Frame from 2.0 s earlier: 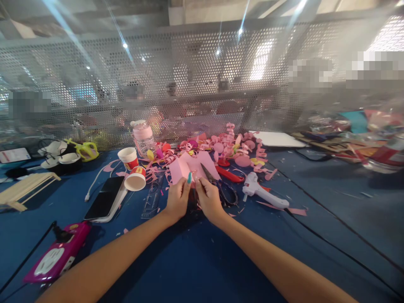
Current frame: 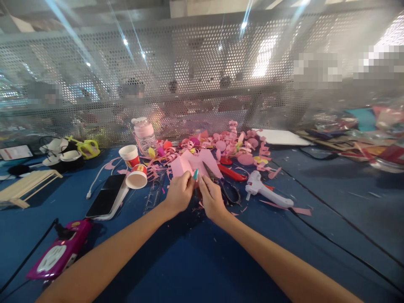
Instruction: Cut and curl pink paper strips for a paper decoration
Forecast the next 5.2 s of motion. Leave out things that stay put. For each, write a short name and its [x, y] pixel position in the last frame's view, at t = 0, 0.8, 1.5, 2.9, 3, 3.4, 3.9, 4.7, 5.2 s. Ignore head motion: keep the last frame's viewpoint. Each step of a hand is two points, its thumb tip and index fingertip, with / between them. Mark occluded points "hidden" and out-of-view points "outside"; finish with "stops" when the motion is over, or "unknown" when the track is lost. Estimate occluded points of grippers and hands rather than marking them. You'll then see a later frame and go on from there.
left hand: [194, 177]/[190, 186] [189, 169]/[192, 184] [196, 175]/[191, 185] [182, 173]/[182, 167] [188, 180]/[188, 178] [193, 180]/[196, 188] [192, 179]/[193, 188] [189, 176]/[190, 188] [187, 173]/[188, 186]
right hand: [198, 179]/[201, 190] [202, 176]/[204, 187] [200, 174]/[203, 184] [201, 172]/[204, 184] [205, 171]/[207, 183] [202, 176]/[205, 188] [199, 180]/[202, 193] [197, 172]/[200, 182] [214, 168]/[201, 180]

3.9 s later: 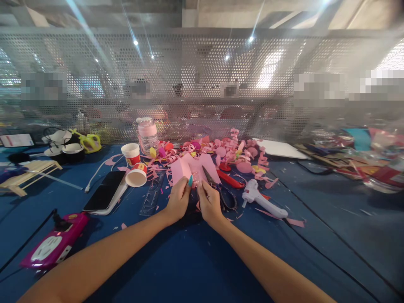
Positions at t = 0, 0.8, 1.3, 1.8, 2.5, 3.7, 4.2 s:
pink paper strip: [195, 180] [196, 182] [198, 179] [192, 177] [194, 179] [204, 184] [191, 182]
left hand: [192, 181]/[191, 190] [189, 178]/[189, 190] [188, 175]/[187, 188] [181, 174]/[184, 185] [186, 181]/[188, 190] [188, 177]/[187, 191] [192, 183]/[192, 194]
right hand: [199, 183]/[200, 196] [198, 175]/[200, 185] [214, 173]/[200, 183] [194, 182]/[192, 182] [190, 184]/[196, 184] [197, 179]/[196, 190] [195, 180]/[197, 193]

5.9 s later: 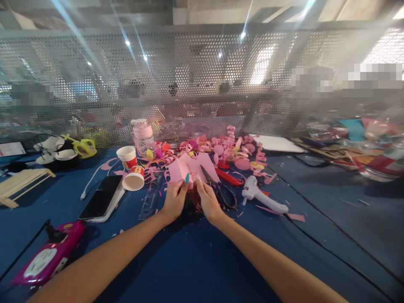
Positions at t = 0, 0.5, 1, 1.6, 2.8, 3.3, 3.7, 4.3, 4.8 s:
right hand: [196, 179]/[196, 191] [193, 181]/[197, 192] [193, 184]/[198, 194] [196, 180]/[196, 192] [189, 190]/[191, 192] [192, 185]/[192, 191] [190, 191]/[191, 188] [192, 188]/[188, 181] [190, 184]/[189, 183]

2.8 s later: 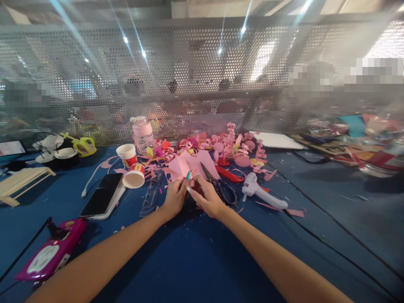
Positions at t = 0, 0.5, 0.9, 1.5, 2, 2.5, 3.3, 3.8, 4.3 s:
pink paper strip: [191, 181] [189, 181] [189, 181] [188, 179] [189, 178] [193, 177] [207, 182] [205, 183] [198, 176]
right hand: [190, 187]/[192, 189] [192, 182]/[192, 187] [191, 188]/[191, 185] [192, 185]/[188, 178] [191, 181]/[189, 180] [200, 174]/[198, 179] [193, 176]/[196, 186] [196, 172]/[200, 188] [201, 183]/[197, 180]

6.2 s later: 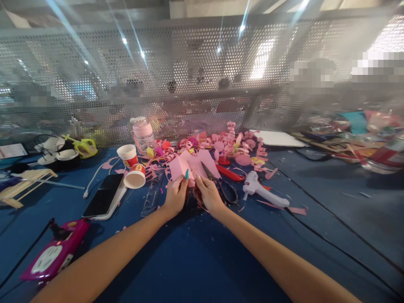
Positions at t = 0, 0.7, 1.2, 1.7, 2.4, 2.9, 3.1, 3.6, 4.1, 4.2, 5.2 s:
left hand: [188, 176]/[187, 188] [189, 177]/[185, 193] [193, 180]/[191, 192] [198, 183]/[194, 193] [190, 178]/[192, 185] [189, 178]/[189, 188] [189, 179]/[189, 187] [191, 179]/[193, 185] [194, 182]/[193, 189] [194, 183]/[194, 189] [187, 179]/[194, 179]
right hand: [194, 175]/[196, 187] [192, 178]/[196, 189] [193, 179]/[195, 189] [191, 184]/[198, 194] [196, 178]/[196, 188] [196, 177]/[195, 189] [196, 177]/[196, 189] [197, 177]/[194, 187] [194, 179]/[192, 190] [193, 180]/[191, 194] [196, 178]/[196, 190]

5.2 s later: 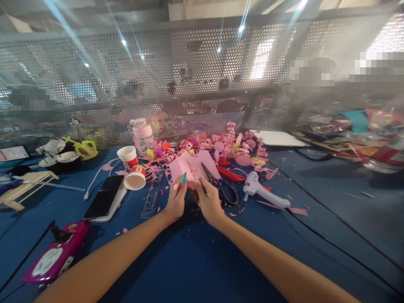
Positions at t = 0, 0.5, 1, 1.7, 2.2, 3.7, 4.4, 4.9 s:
pink paper strip: [191, 181] [203, 183] [201, 177] [197, 175] [194, 180] [193, 183] [200, 178] [201, 178]
left hand: [187, 180]/[194, 180] [198, 188]/[199, 177] [198, 184]/[198, 177] [196, 184]/[194, 180] [196, 185]/[192, 182] [193, 187]/[192, 183] [190, 180]/[190, 190] [189, 181]/[190, 189]
right hand: [195, 179]/[196, 191] [190, 181]/[195, 192] [189, 180]/[193, 193] [198, 175]/[192, 183] [194, 179]/[197, 187] [193, 178]/[197, 189] [196, 174]/[199, 187] [194, 177]/[196, 188]

